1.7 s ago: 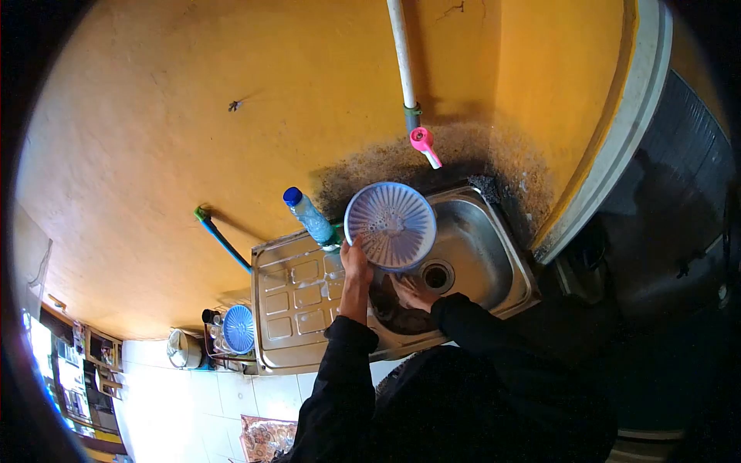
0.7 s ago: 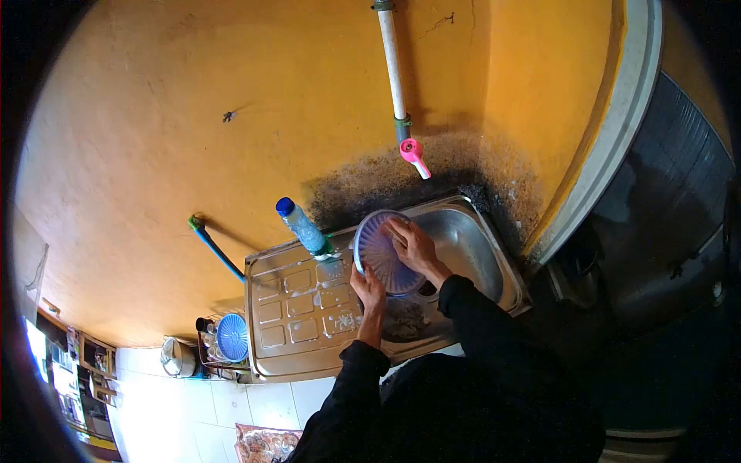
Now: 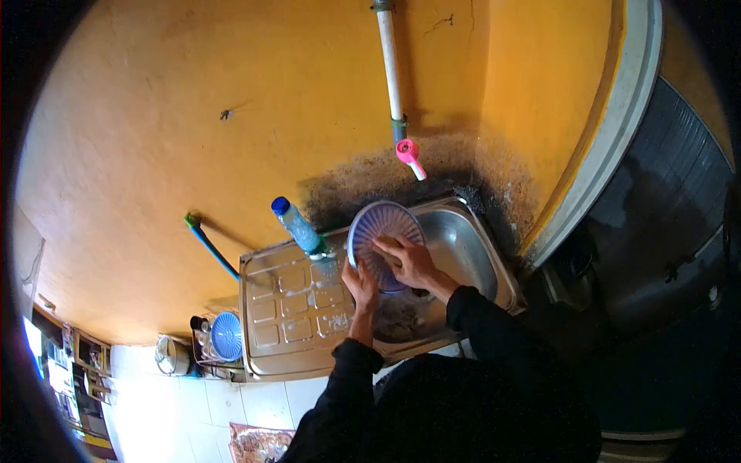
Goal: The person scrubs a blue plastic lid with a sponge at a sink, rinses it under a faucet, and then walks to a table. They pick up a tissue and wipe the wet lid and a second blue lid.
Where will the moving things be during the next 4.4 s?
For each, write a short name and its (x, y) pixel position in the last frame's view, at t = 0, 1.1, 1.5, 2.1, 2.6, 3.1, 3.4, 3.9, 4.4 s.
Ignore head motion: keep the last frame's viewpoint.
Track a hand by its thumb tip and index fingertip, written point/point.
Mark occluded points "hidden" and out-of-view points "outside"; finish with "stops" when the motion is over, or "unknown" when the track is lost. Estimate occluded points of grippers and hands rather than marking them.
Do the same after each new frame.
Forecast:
round blue ribbed plastic lid: (387, 243) (390, 253) (405, 243) (400, 247) (417, 257) (439, 248) (437, 240) (403, 244) (386, 238)
pink sponge with scouring pad: (382, 247) (413, 286) stops
left hand: (359, 258)/(363, 254) (358, 266)/(362, 262) (371, 261)/(379, 256) (369, 264)/(374, 259) (393, 272)/(396, 274) (416, 265)/(417, 266) (409, 265)/(407, 257) (379, 263)/(371, 257) (376, 263)/(364, 261)
right hand: (393, 252)/(381, 235) (441, 205)/(448, 183) (425, 163)/(423, 151) (434, 168)/(433, 159) (435, 226)/(434, 225) (450, 222)/(451, 213) (460, 216)/(458, 208) (425, 213)/(427, 208) (417, 221)/(412, 224)

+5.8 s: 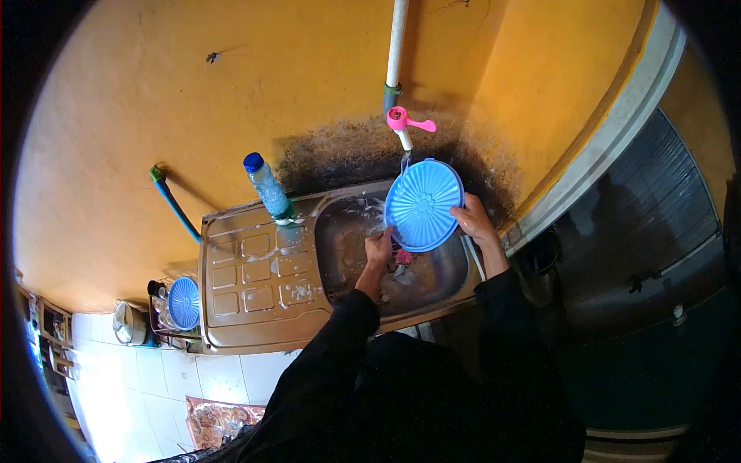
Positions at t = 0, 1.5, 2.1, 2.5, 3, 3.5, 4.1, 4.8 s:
round blue ribbed plastic lid: (424, 206) (362, 214) (333, 219) (348, 221) (356, 226) (362, 216) (373, 210) (374, 213)
pink sponge with scouring pad: (403, 258) (403, 258) (393, 234) (364, 211) (367, 217) (381, 213) (404, 204) (407, 195)
left hand: (391, 223)/(394, 233) (346, 235)/(342, 226) (319, 242)/(311, 233) (328, 240)/(330, 235) (335, 242)/(341, 242) (339, 228)/(344, 226) (350, 222)/(357, 221) (347, 227)/(354, 224)
right hand: (451, 209)/(444, 200) (413, 202)/(428, 188) (388, 237)/(392, 229) (361, 221)/(360, 209) (373, 224)/(360, 212) (384, 223)/(371, 218) (404, 217)/(388, 205) (402, 205)/(398, 184)

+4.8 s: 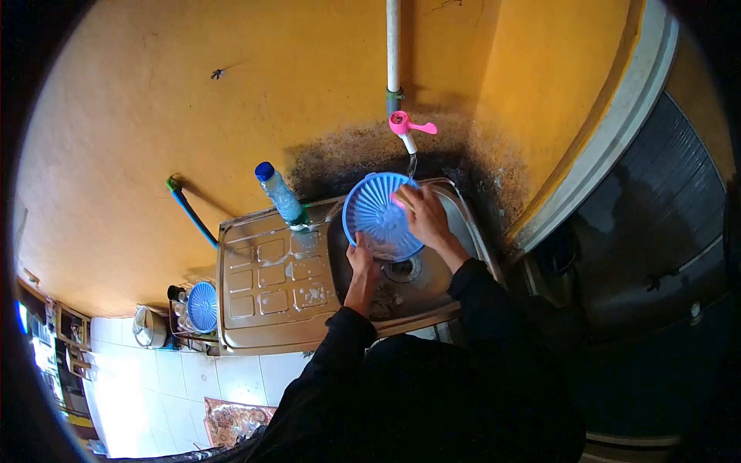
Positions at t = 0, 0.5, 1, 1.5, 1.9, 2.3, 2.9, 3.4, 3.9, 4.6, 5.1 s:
round blue ribbed plastic lid: (384, 216) (388, 223) (387, 223) (378, 220) (394, 220) (420, 214) (415, 206) (390, 216) (391, 219) (440, 207) (436, 210)
pink sponge with scouring pad: (403, 199) (388, 221) (388, 225) (433, 210) (403, 263) stops
left hand: (358, 231)/(365, 228) (362, 237)/(368, 233) (363, 234)/(369, 231) (351, 231)/(357, 234) (366, 236)/(373, 235) (401, 232)/(393, 229) (392, 210)/(381, 208) (365, 223)/(367, 218) (357, 233)/(364, 233) (413, 188)/(400, 162) (433, 173)/(429, 147)
right hand: (410, 208)/(405, 187) (403, 225)/(388, 213) (398, 236)/(386, 222) (436, 217)/(441, 198) (430, 219)/(436, 217) (443, 215)/(441, 206) (443, 203)/(439, 193) (400, 181)/(401, 170) (416, 189)/(421, 182) (464, 202)/(459, 176) (467, 206)/(470, 189)

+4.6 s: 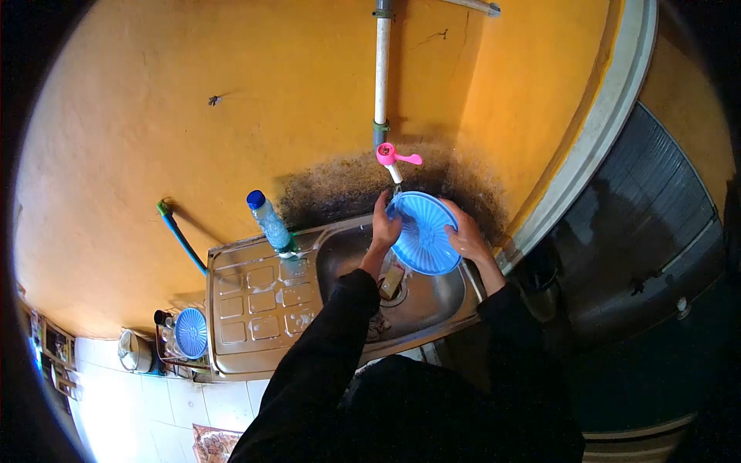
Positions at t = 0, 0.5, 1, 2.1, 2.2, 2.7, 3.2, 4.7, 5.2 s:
round blue ribbed plastic lid: (424, 233) (420, 236) (380, 232) (420, 245) (421, 250) (406, 246) (389, 256) (364, 240) (373, 230)
left hand: (397, 216)/(385, 191) (417, 201)/(413, 176) (360, 233)/(362, 235) (420, 193)/(420, 192) (416, 191)/(416, 184) (390, 214)/(392, 201) (367, 231)/(364, 238) (325, 250)/(335, 251) (350, 258)/(356, 247)
right hand: (447, 227)/(442, 203) (449, 230)/(452, 214) (411, 219)/(417, 205) (440, 248)/(438, 240) (443, 250)/(440, 242) (430, 245)/(423, 235) (412, 240)/(402, 234) (397, 209)/(392, 210) (409, 223)/(401, 218)

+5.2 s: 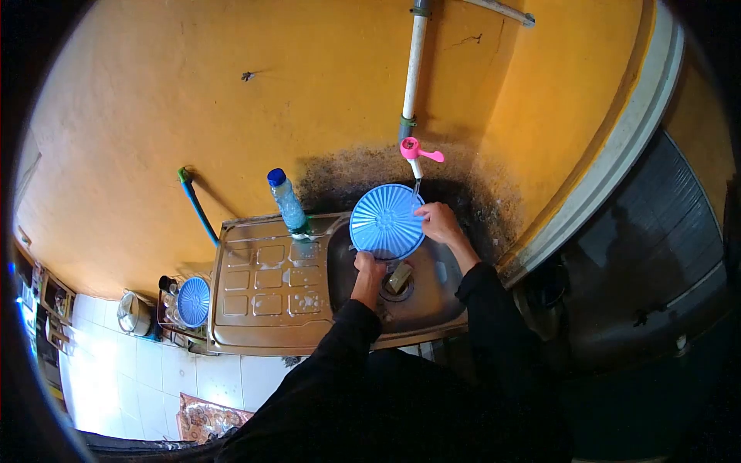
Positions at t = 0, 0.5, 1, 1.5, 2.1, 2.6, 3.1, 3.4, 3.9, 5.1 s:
round blue ribbed plastic lid: (388, 222) (408, 225) (394, 221) (395, 225) (404, 248) (374, 231) (361, 233) (350, 216) (346, 240) (361, 228)
left hand: (361, 247)/(369, 237) (373, 243)/(385, 245) (377, 243)/(369, 237) (375, 242)/(378, 242) (387, 248)/(389, 253) (356, 240)/(351, 247) (343, 248)/(340, 251) (334, 249)/(329, 247) (318, 263)/(323, 276) (209, 337)/(213, 340)
right hand: (424, 220)/(417, 214) (429, 227)/(419, 218) (410, 205)/(413, 200) (409, 185)/(415, 183) (390, 190)/(390, 204) (434, 187)/(433, 169) (419, 199)/(421, 158) (436, 252)/(434, 241) (382, 253)/(379, 245) (360, 253)/(380, 243)

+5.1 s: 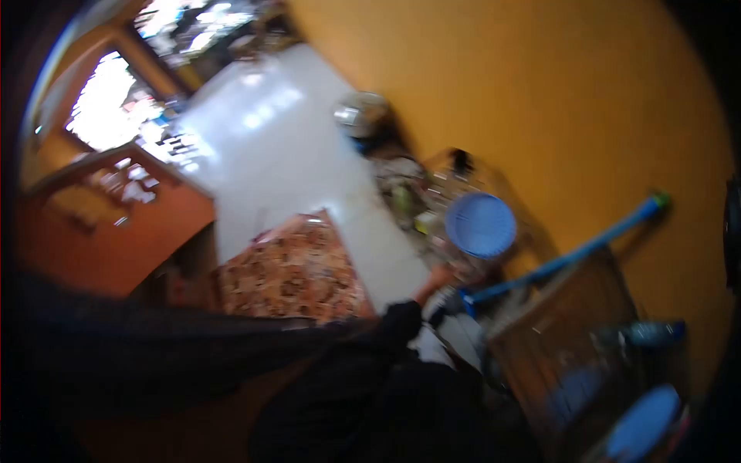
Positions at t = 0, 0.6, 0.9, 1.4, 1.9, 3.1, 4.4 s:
round blue ribbed plastic lid: (643, 425) (655, 392) (638, 414) (598, 454) hidden (433, 281) (240, 106)
round blue ribbed plastic lid: (480, 225) (483, 218) (501, 217) (553, 211) hidden (344, 187) (230, 128)
left hand: (460, 271)/(454, 271) (463, 236)/(461, 239) unknown
right hand: (627, 439)/(631, 440) (644, 415)/(648, 423) unknown

